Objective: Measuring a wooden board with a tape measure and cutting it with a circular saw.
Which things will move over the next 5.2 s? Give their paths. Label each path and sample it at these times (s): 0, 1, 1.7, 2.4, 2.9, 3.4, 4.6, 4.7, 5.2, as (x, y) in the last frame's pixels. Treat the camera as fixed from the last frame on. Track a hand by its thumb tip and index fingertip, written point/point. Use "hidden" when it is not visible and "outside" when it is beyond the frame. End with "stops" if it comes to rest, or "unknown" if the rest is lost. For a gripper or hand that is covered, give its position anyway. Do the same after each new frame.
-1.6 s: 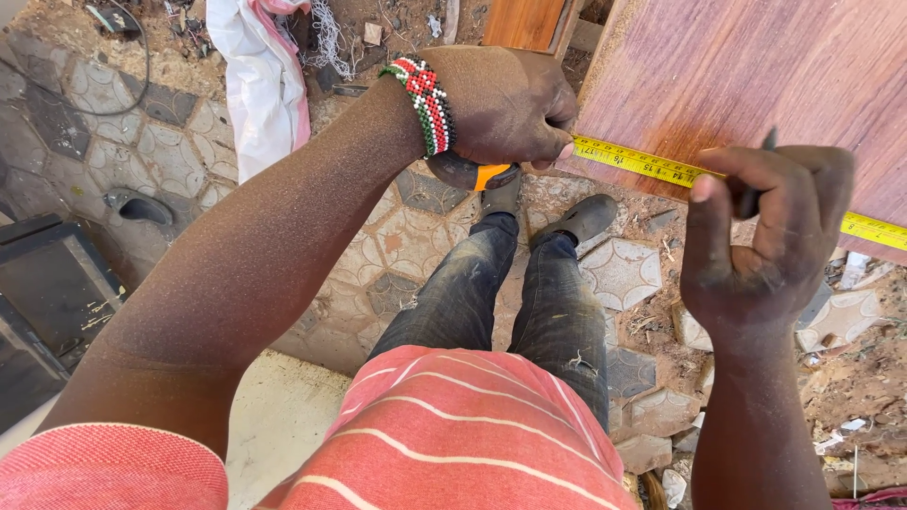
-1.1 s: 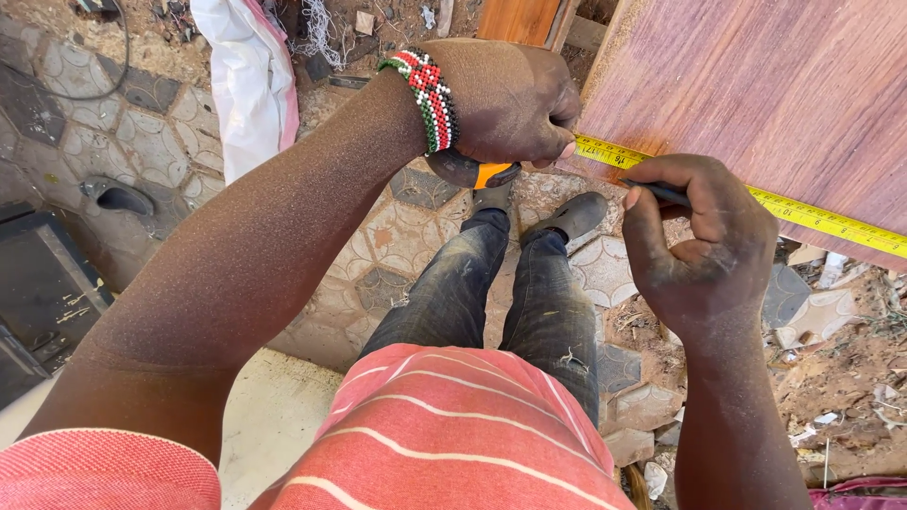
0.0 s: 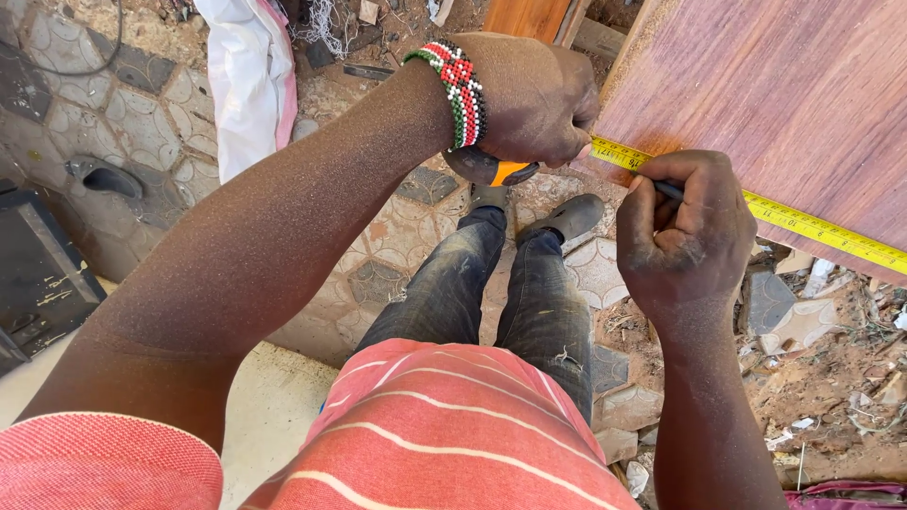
orange and black tape measure: (496, 169) (497, 167) (474, 169) (491, 168) (489, 174) (491, 177) (501, 182) stops
black pen: (666, 188) (671, 190) (684, 196) (688, 195) (687, 189) (677, 188) (665, 185) stops
left hand: (563, 150)/(542, 150) (577, 144)/(558, 138) (537, 184)/(541, 139) (586, 147)/(529, 167) (584, 146)/(531, 153) (582, 149)/(529, 155) (590, 149)/(538, 147) (592, 149)/(543, 144) (591, 148)/(545, 144)

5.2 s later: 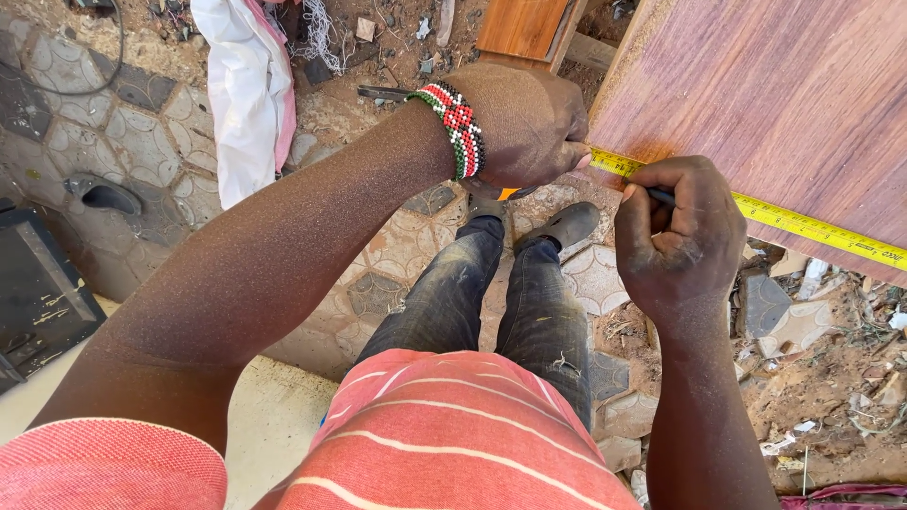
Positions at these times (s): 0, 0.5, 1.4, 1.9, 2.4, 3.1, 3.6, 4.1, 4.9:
orange and black tape measure: (503, 191) (506, 186) (507, 164) (429, 353) (92, 97) hidden hidden hidden hidden
black pen: (659, 195) (662, 191) (697, 251) (665, 387) hidden hidden hidden hidden hidden
left hand: (586, 158)/(542, 155) (587, 156)/(546, 152) (593, 137)/(563, 120) (484, 315)/(470, 333) outside/(134, 32) unknown
right hand: (641, 189)/(638, 188) (641, 189)/(641, 186) (660, 245)/(666, 242) (645, 377)/(637, 371) outside unknown

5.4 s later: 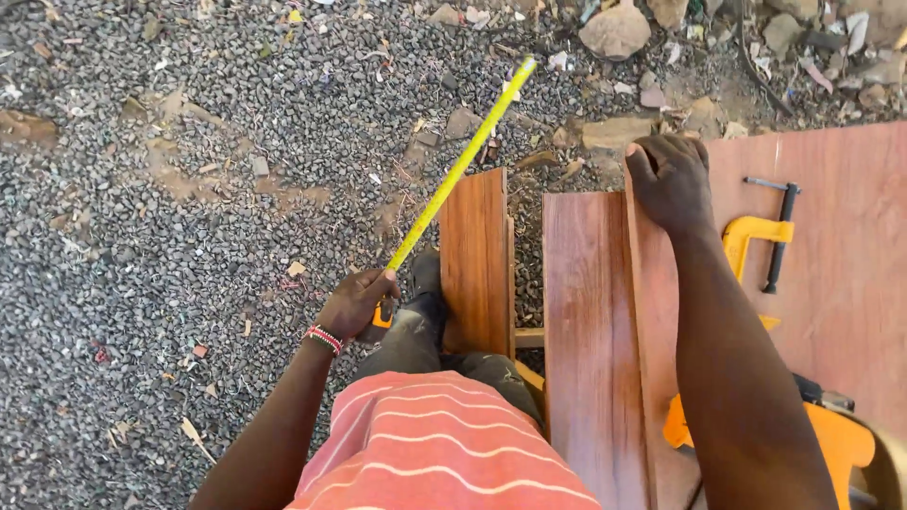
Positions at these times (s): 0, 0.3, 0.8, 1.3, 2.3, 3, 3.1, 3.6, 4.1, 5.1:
orange and black tape measure: (380, 317) (412, 317) (433, 335) (454, 319) (525, 257) (509, 237) (512, 234) (512, 231) (513, 230) (517, 236)
wide reddish wooden board: (794, 312) (800, 315) (793, 337) (802, 334) (808, 373) (795, 363) stops
left hand: (394, 273)/(403, 295) (425, 268)/(433, 292) (456, 292)/(455, 306) (474, 268)/(476, 294) (570, 225)/(549, 242) (561, 205)/(537, 226) (558, 205)/(537, 224) (553, 203)/(535, 213) (553, 195)/(545, 203) (550, 196)/(538, 208)
right hand: (629, 143)/(632, 147) (638, 157)/(628, 150) (633, 220)/(619, 192) (628, 229)/(615, 199) (624, 290)/(606, 259) (624, 290)/(607, 257) (626, 290)/(607, 257) (650, 250)/(652, 215) (604, 202)/(606, 195) (598, 197)/(600, 193)

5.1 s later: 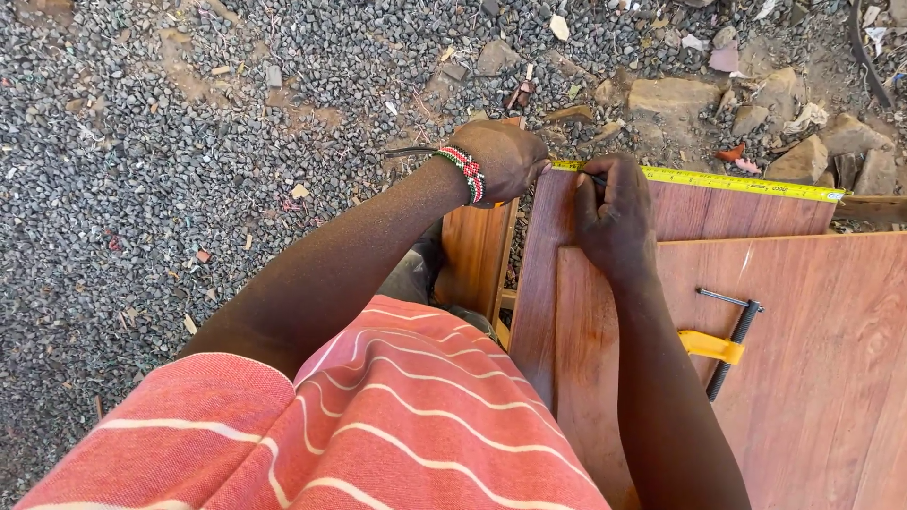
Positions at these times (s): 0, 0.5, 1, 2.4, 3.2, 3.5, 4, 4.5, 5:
orange and black tape measure: (496, 203) (496, 203) (500, 205) (501, 203) (515, 212) (572, 299) (626, 399) (613, 394) (613, 394)
left hand: (540, 163)/(527, 174) (542, 161)/(527, 176) (542, 168)/(530, 177) (545, 163)/(533, 173) (566, 208)/(564, 168) (616, 297)/(619, 261) (634, 418)/(653, 362) (632, 372)/(645, 329) (626, 361)/(649, 342)
right hand: (587, 175)/(590, 171) (586, 178)/(590, 174) (590, 176)/(592, 173) (588, 180)/(592, 173) (589, 317)/(594, 318) (568, 452)/(567, 452) (501, 507)/(508, 489) outside/(499, 508) outside

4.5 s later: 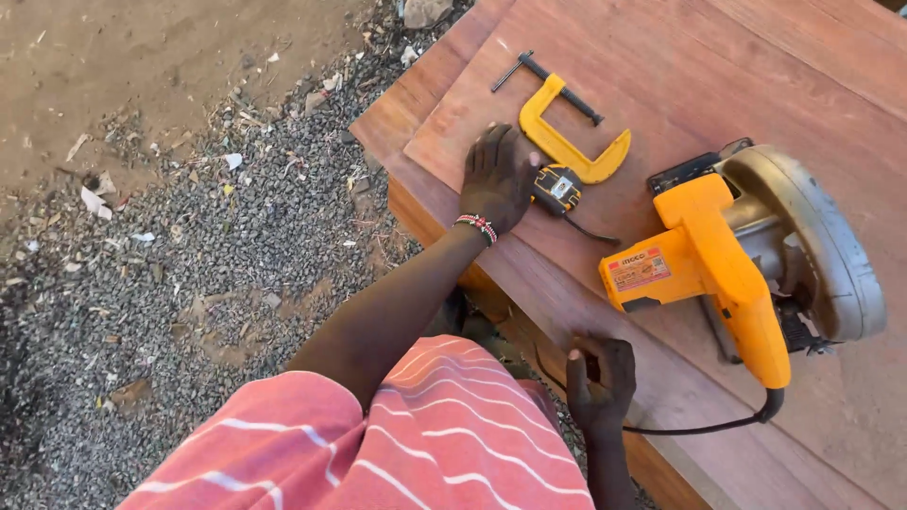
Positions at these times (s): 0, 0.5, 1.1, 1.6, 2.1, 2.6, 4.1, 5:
wide reddish wooden board: (723, 184) (723, 184) (723, 184) (723, 184) (723, 184) (723, 184) outside outside
left hand: (533, 159)/(516, 133) (531, 162)/(525, 136) (536, 130)/(516, 125) outside outside outside outside outside
right hand: (575, 352)/(578, 341) (581, 342)/(576, 333) outside outside outside outside outside outside

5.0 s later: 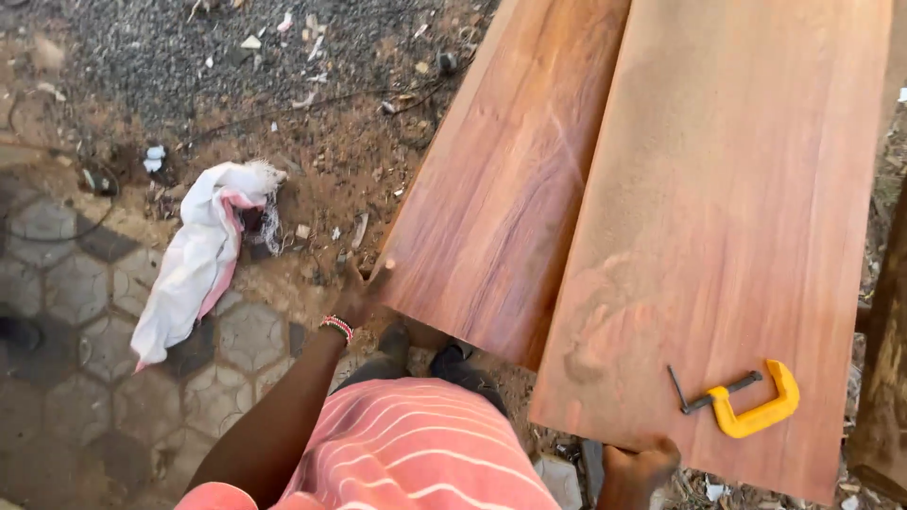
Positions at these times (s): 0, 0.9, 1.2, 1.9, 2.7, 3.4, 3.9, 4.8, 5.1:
wide reddish wooden board: (730, 227) (588, 250) (564, 245) (555, 241) (554, 238) (554, 233) (545, 229) (537, 226) (548, 222)
left hand: (388, 296)/(374, 258) (426, 344)/(427, 337) (402, 327)/(400, 320) (434, 317)/(428, 331) (453, 314)/(446, 323) (455, 339)/(452, 311) (444, 319)/(459, 308) (435, 307)/(422, 327) (427, 310)/(423, 333)
right hand: (657, 428)/(657, 421) (528, 378)/(523, 355) (494, 365)/(480, 352) (511, 359)/(493, 382) (521, 358)/(501, 375) (516, 354)/(493, 371) (514, 348)/(493, 367) (506, 354)/(484, 367) (573, 356)/(584, 333)

